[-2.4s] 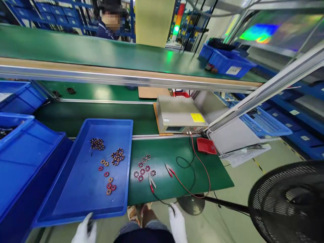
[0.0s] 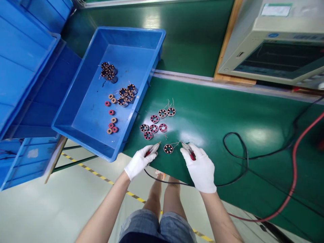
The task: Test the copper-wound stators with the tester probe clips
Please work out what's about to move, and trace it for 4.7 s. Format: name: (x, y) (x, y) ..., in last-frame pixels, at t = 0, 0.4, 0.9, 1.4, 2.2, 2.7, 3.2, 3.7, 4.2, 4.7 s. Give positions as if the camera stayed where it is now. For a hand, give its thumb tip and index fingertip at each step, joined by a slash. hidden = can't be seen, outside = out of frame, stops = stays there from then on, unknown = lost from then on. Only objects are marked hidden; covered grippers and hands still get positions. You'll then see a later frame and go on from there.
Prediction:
test clip with black cable: (152, 150) (152, 149) (152, 149) (151, 154) (175, 162) (159, 147) (160, 148) (159, 150) (160, 150) (161, 140)
test clip with red cable: (189, 151) (187, 150) (188, 150) (183, 159) (225, 152) (201, 159) (200, 157) (200, 161) (199, 158) (186, 155)
copper-wound stator, black core: (169, 149) (169, 149) (169, 149) (169, 149) (224, 136) (228, 134) stops
copper-wound stator, red windings: (148, 135) (148, 135) (148, 135) (148, 135) (174, 148) (176, 148) (176, 148) (176, 148) (176, 148) (187, 146)
left hand: (156, 155)/(156, 148) (158, 153)/(156, 151) (157, 153)/(156, 151) (154, 157)/(153, 153) (176, 165)/(177, 158) (163, 151)/(162, 147) (165, 151)/(164, 149) (164, 152)/(163, 154) (165, 153)/(162, 155) (163, 144)/(162, 137)
right hand: (182, 150)/(188, 145) (181, 149)/(186, 145) (181, 150)/(186, 145) (174, 156)/(175, 149) (214, 148)/(219, 142) (194, 157)/(198, 151) (193, 156)/(197, 151) (193, 159)/(198, 154) (193, 157)/(199, 153) (181, 153)/(184, 147)

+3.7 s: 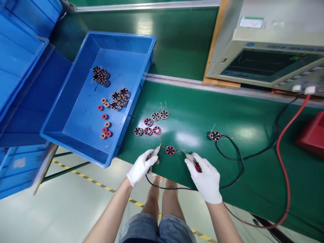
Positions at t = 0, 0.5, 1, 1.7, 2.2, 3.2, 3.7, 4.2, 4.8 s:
test clip with black cable: (154, 153) (154, 153) (155, 143) (162, 153) (158, 148) (157, 148) (158, 148) (152, 151) (167, 154)
test clip with red cable: (193, 162) (192, 159) (179, 157) (188, 145) (193, 158) (192, 158) (193, 158) (182, 164) (199, 152)
copper-wound stator, red windings: (170, 151) (170, 151) (180, 147) (211, 138) stops
copper-wound stator, red windings: (157, 130) (157, 130) (157, 130) (173, 145) (173, 145) (173, 145) (173, 145) (173, 145) (197, 139)
copper-wound stator, red windings: (148, 131) (148, 131) (148, 131) (148, 131) (148, 131) (148, 131) (148, 131) (148, 131) (164, 141)
left hand: (158, 155)/(157, 156) (159, 156)/(157, 157) (157, 147)/(156, 140) (167, 156)/(164, 148) (162, 151)/(160, 145) (162, 150)/(160, 146) (163, 151)/(161, 147) (156, 153)/(155, 146) (167, 158)/(165, 149)
right hand: (187, 160)/(191, 154) (187, 158)/(193, 154) (175, 154)/(178, 148) (187, 138)/(180, 140) (188, 157)/(190, 153) (187, 156)/(189, 153) (187, 156)/(190, 153) (176, 160)/(177, 152) (191, 149)/(194, 145)

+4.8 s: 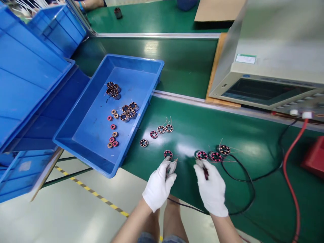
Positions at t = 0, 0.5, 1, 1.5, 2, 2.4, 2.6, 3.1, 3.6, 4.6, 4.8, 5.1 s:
test clip with black cable: (171, 167) (156, 152) (157, 152) (157, 151) (141, 157) (165, 163) (151, 160) (153, 157) (154, 158) (148, 149) (147, 148) (162, 152)
test clip with red cable: (202, 168) (188, 165) (188, 164) (189, 171) (168, 171) (196, 161) (190, 162) (186, 156) (186, 156) (181, 169) (165, 169) (191, 163)
copper-wound stator, red windings: (168, 155) (168, 155) (168, 155) (168, 155) (168, 154) (193, 149) (196, 144) stops
copper-wound stator, black core: (144, 143) (144, 143) (144, 143) (144, 143) (144, 143) (160, 152) (166, 156) (166, 156) (166, 156) (166, 156) (165, 155) (192, 150)
copper-wound stator, red windings: (154, 134) (154, 134) (154, 134) (154, 134) (154, 134) (154, 134) (154, 134) (154, 134) (154, 134) (154, 134) (154, 134) (161, 144)
left hand: (171, 172)/(170, 162) (158, 151)/(160, 153) (158, 150)/(161, 153) (157, 151)/(162, 154) (145, 158)/(144, 151) (163, 168)/(163, 159) (153, 163)/(152, 157) (154, 157)/(156, 155) (155, 158)/(157, 156) unknown
right hand: (195, 165)/(198, 160) (184, 163)/(189, 159) (183, 163)/(189, 159) (184, 170)/(188, 164) (166, 170)/(166, 165) (190, 161)/(192, 155) (186, 162)/(187, 156) (183, 158)/(181, 154) (184, 157)/(182, 155) (170, 166)/(173, 160) (160, 168)/(162, 159) (183, 161)/(187, 158)

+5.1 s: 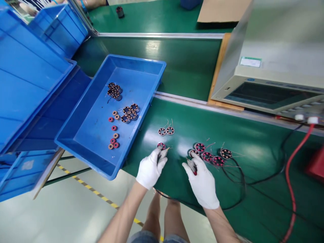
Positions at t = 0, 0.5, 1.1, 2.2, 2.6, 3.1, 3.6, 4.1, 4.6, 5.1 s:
test clip with black cable: (163, 155) (152, 154) (154, 155) (164, 138) (172, 161) (160, 162) (161, 163) (161, 165) (161, 165) (151, 164)
test clip with red cable: (192, 166) (184, 164) (186, 163) (170, 168) (203, 165) (193, 162) (193, 161) (193, 161) (193, 167) (185, 175)
copper-wound stator, black core: (193, 153) (213, 143) stops
copper-wound stator, red windings: (161, 146) (166, 155) (166, 155) (173, 156) (203, 150) stops
copper-wound stator, black core: (162, 132) (162, 132) (162, 132) (162, 131) (170, 155) (219, 158) stops
left hand: (164, 157)/(161, 149) (155, 152)/(156, 156) (155, 153)/(156, 157) (163, 141)/(163, 136) (173, 164)/(172, 157) (163, 160)/(163, 167) (162, 162)/(164, 167) (161, 164)/(163, 168) (162, 164)/(163, 168) (156, 162)/(154, 165)
right hand: (184, 164)/(188, 161) (178, 163)/(183, 158) (179, 163)/(184, 157) (166, 166)/(169, 161) (194, 163)/(198, 158) (187, 160)/(189, 156) (187, 160)/(189, 156) (187, 160)/(190, 156) (188, 166)/(190, 161) (175, 172)/(180, 165)

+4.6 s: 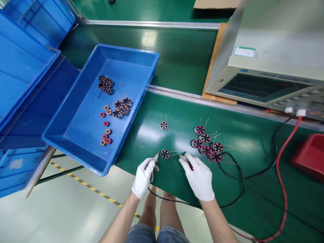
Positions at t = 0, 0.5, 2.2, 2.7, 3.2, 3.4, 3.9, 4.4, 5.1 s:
test clip with black cable: (154, 159) (144, 159) (158, 161) (159, 160) (159, 161) (158, 161) (186, 193) (208, 193) (246, 193)
test clip with red cable: (186, 161) (177, 168) hidden (195, 152) (194, 156) (194, 156) (261, 193) (280, 195) (310, 198)
copper-wound stator, black core: (165, 154) (165, 154) (165, 154) (165, 154) (165, 154) (165, 154) (165, 154) (165, 154) (207, 150)
copper-wound stator, black core: (164, 126) (164, 126) (164, 126) (164, 126) (164, 126) (164, 126) (164, 126) (164, 126) (181, 152)
left hand: (155, 159)/(156, 163) (149, 157)/(147, 160) (162, 159)/(163, 165) (162, 160)/(163, 164) (162, 160)/(163, 164) (163, 161)/(163, 164) (193, 198)/(189, 188) (267, 205)/(264, 196) (178, 148)/(184, 141)
right hand: (181, 160)/(184, 155) (168, 166)/(173, 159) unknown

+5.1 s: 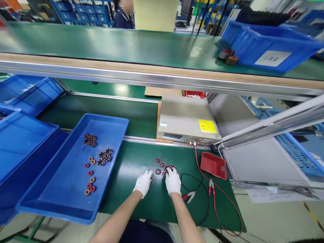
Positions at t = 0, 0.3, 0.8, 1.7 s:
left hand: (149, 178)/(153, 171) (156, 174)/(163, 164) (160, 172)/(164, 164) (83, 183)/(86, 176)

